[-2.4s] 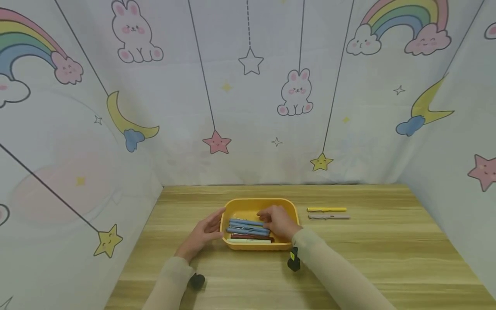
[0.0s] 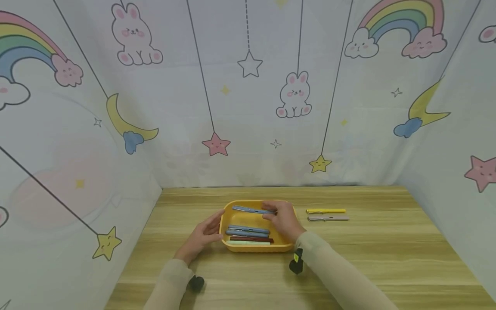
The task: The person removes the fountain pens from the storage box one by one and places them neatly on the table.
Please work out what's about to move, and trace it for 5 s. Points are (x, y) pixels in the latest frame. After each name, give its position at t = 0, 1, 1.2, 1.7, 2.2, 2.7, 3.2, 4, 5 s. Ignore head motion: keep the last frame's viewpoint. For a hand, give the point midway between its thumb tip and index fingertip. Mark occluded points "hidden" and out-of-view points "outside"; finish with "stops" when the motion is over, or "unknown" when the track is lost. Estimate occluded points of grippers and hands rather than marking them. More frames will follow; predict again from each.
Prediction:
blue fountain pen: (253, 210) (258, 212) (258, 212) (263, 213) (272, 212) (286, 208) (306, 207) (331, 215) (332, 225)
right hand: (257, 208) (261, 210) (261, 209) (266, 210) (276, 209) (292, 206) (312, 206) (336, 217) (334, 224)

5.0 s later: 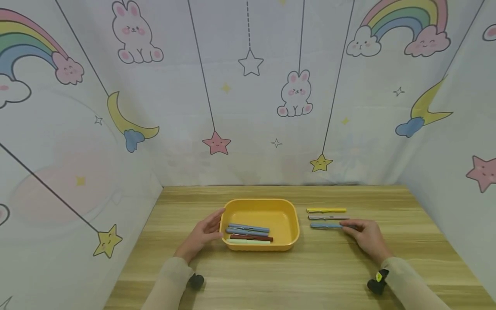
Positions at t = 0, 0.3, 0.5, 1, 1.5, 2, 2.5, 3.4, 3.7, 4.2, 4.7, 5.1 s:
right hand: (334, 224) (334, 226) (334, 225) (333, 224) (332, 224) (333, 223) (331, 217) (299, 204) (287, 201) (266, 204) (257, 209) (256, 211)

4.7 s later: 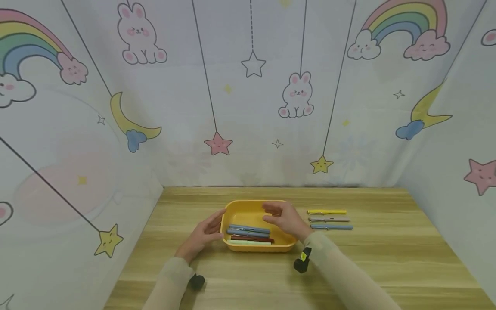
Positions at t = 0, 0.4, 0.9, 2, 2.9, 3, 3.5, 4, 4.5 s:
blue fountain pen: (250, 229) (250, 229) (250, 229) (250, 228) (252, 227) (252, 227) (254, 224) (256, 216) (259, 215)
right hand: (258, 210) (257, 212) (254, 217) (254, 223) (256, 222) (256, 222) (256, 219) (257, 213) (262, 212)

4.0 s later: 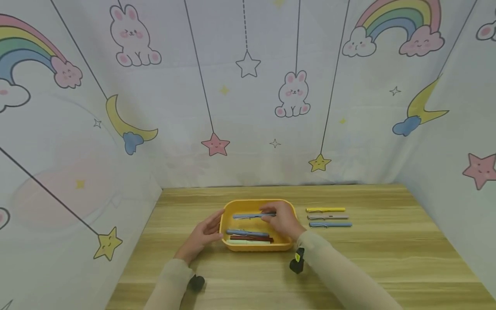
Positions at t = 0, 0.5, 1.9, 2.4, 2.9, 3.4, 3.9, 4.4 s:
blue fountain pen: (254, 216) (257, 215) (292, 212) (308, 212) (324, 214) (330, 225) (331, 232) (331, 233)
right hand: (256, 213) (261, 212) (295, 209) (310, 210) (327, 213) (331, 222) (332, 229) (333, 230)

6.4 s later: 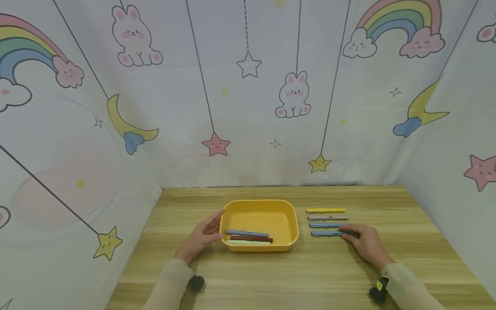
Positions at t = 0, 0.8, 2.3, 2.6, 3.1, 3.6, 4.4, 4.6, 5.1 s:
right hand: (334, 230) (327, 220) (263, 209) (256, 212) (250, 222) (249, 229) stops

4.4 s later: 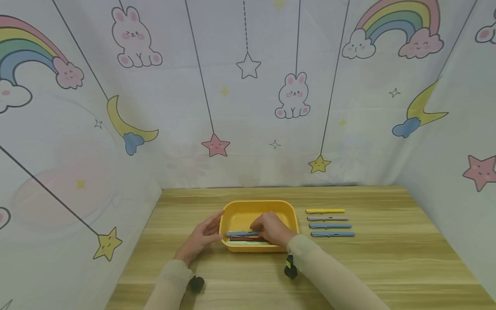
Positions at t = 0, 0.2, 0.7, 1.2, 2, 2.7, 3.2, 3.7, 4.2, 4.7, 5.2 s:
blue fountain pen: (247, 233) (248, 233) (251, 232) (253, 226) (257, 217) (265, 215) (270, 214) (276, 215) (284, 217) (298, 219) (316, 221)
right hand: (250, 230) (250, 230) (251, 227) (252, 223) (257, 216) (264, 214) (271, 212) (277, 214) (286, 215) (299, 217) (317, 219)

